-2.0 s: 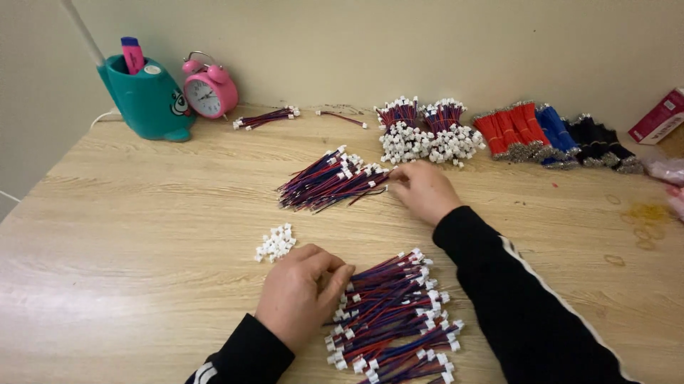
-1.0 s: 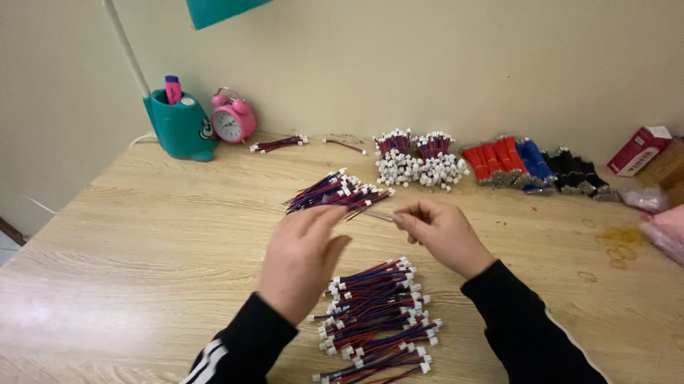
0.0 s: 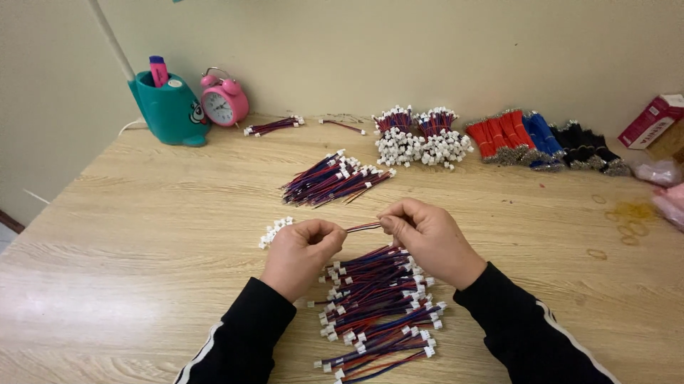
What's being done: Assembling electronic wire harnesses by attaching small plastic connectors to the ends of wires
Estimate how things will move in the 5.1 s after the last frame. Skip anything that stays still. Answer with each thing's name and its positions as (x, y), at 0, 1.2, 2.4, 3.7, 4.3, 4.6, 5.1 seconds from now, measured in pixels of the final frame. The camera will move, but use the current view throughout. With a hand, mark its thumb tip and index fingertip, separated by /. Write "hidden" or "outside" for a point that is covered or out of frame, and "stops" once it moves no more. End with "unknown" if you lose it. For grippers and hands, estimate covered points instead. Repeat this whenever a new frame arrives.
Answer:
red, blue and black wire harness: (364, 227) (345, 225) (342, 232) (338, 236) stops
left hand: (339, 237)/(344, 237) (326, 226)/(326, 221) (331, 228)/(334, 232) (323, 232)/(322, 224) (328, 239)/(331, 230) stops
right hand: (383, 220)/(380, 226) (359, 225)/(353, 230) (348, 230)/(346, 231) (344, 236)/(343, 241) (347, 239)/(351, 245) stops

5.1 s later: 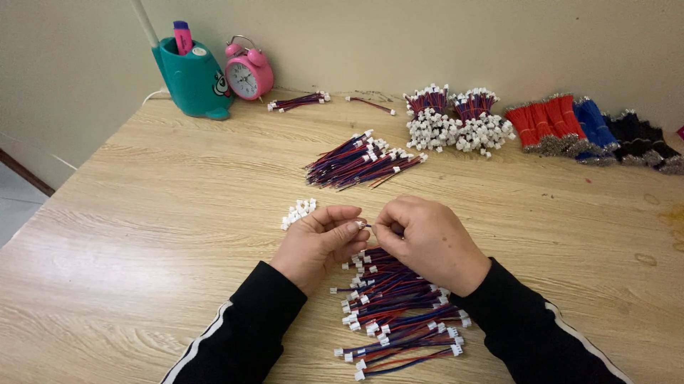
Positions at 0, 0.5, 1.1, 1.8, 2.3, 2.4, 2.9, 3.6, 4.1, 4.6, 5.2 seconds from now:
red, blue and black wire harness: (370, 226) (368, 225) (369, 230) (363, 225) (365, 226) (365, 227) (365, 227) (368, 231) (395, 240) hidden hidden
red, blue and black wire harness: hidden hidden hidden hidden hidden hidden hidden hidden (379, 176) (373, 181) (376, 202)
left hand: (357, 226)/(358, 212) (356, 227)/(357, 211) (361, 231)/(363, 216) (352, 225)/(352, 209) (351, 227)/(353, 211) (351, 227)/(353, 211) (351, 228)/(355, 212) (359, 230)/(360, 216) (368, 239)/(372, 238) (363, 229)/(368, 218) (369, 224)/(365, 189)
right hand: (376, 227)/(384, 230) (376, 225)/(375, 228) (373, 227)/(374, 235) (365, 231)/(366, 231) (369, 229)/(376, 232) (370, 230)/(377, 233) (370, 230)/(377, 235) (368, 234)/(371, 234) (394, 170)/(395, 161) (400, 174)/(397, 174) (389, 208)/(385, 205)

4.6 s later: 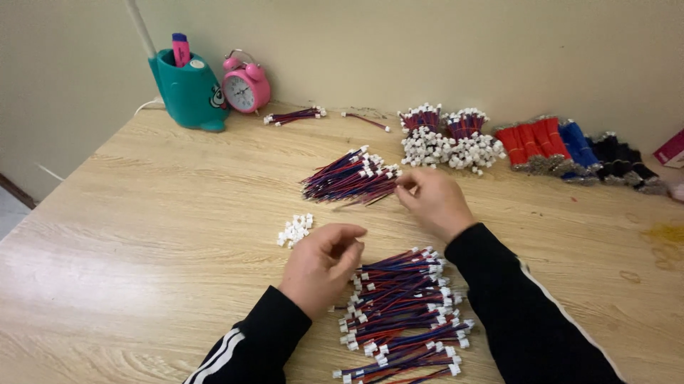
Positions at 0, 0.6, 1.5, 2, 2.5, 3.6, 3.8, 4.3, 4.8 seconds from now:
red, blue and black wire harness: (370, 197) (375, 220) (381, 223) (385, 222) (385, 223) (366, 237) (368, 237) (370, 236) (368, 242)
left hand: (361, 246)/(366, 235) (368, 241)/(364, 207) (346, 232)/(350, 238) (344, 239)/(350, 238) (341, 236)/(344, 239) (355, 237)/(357, 242) (352, 236)/(352, 239) (286, 205)/(290, 198) (320, 240)/(312, 216)
right hand: (396, 191)/(394, 191) (388, 226)/(384, 223) (419, 219)/(403, 210) (425, 210)/(418, 198) (429, 220)/(418, 206) (379, 236)/(374, 244) (378, 234)/(370, 231) (381, 238)/(376, 241) (377, 245)/(374, 248)

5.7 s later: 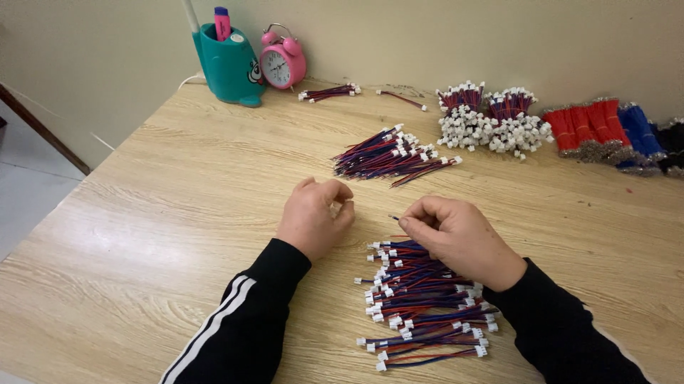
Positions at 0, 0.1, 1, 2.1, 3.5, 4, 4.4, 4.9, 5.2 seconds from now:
red, blue and black wire harness: (398, 219) (396, 220) (399, 223) (397, 224) (395, 218) (392, 219) (424, 237) hidden hidden
left hand: (353, 206)/(350, 197) (353, 209)/(357, 200) (379, 221)/(385, 213) (386, 223)/(391, 217) (381, 218)/(387, 211) (383, 219)/(387, 212) (391, 235)/(398, 228) (412, 254)/(411, 240) (405, 238)/(404, 220)
right hand: (408, 224)/(403, 227) (406, 224)/(403, 227) (406, 225)/(406, 232) (405, 224)/(407, 230) (402, 220)/(410, 225) (398, 216)/(403, 226) (465, 171)/(462, 163) (457, 172)/(460, 167) (467, 185)/(462, 185)

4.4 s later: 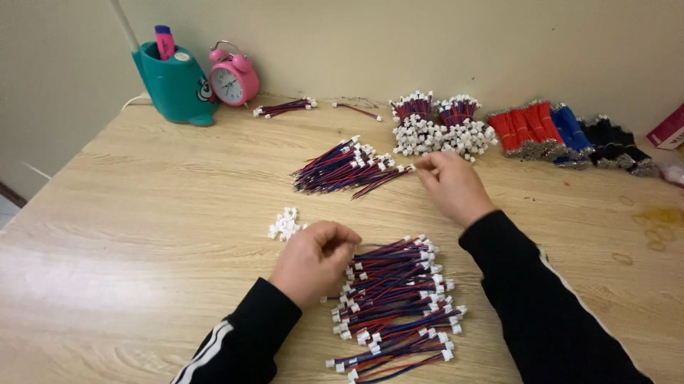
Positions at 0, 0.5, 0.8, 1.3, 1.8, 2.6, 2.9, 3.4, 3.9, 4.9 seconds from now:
red, blue and black wire harness: (383, 181) (388, 183) (390, 187) (393, 173) (361, 228) (358, 222) (348, 231) (349, 222) (347, 226) (347, 229)
left hand: (352, 248)/(359, 240) (374, 265)/(372, 251) (366, 250)/(364, 232) (350, 244)/(352, 223) (357, 234)/(355, 221) (336, 227)/(341, 229) (340, 233)/(345, 234) (340, 224)/(341, 225) (338, 227)/(339, 222) (320, 218)/(318, 214)
right hand: (419, 177)/(416, 170) (412, 179)/(415, 174) (421, 192)/(417, 192) (423, 166)/(419, 167) (367, 229)/(361, 223) (373, 214)/(367, 208) (351, 229)/(353, 232) (357, 223)/(353, 226) (351, 225)/(345, 225) (351, 227)/(349, 229)

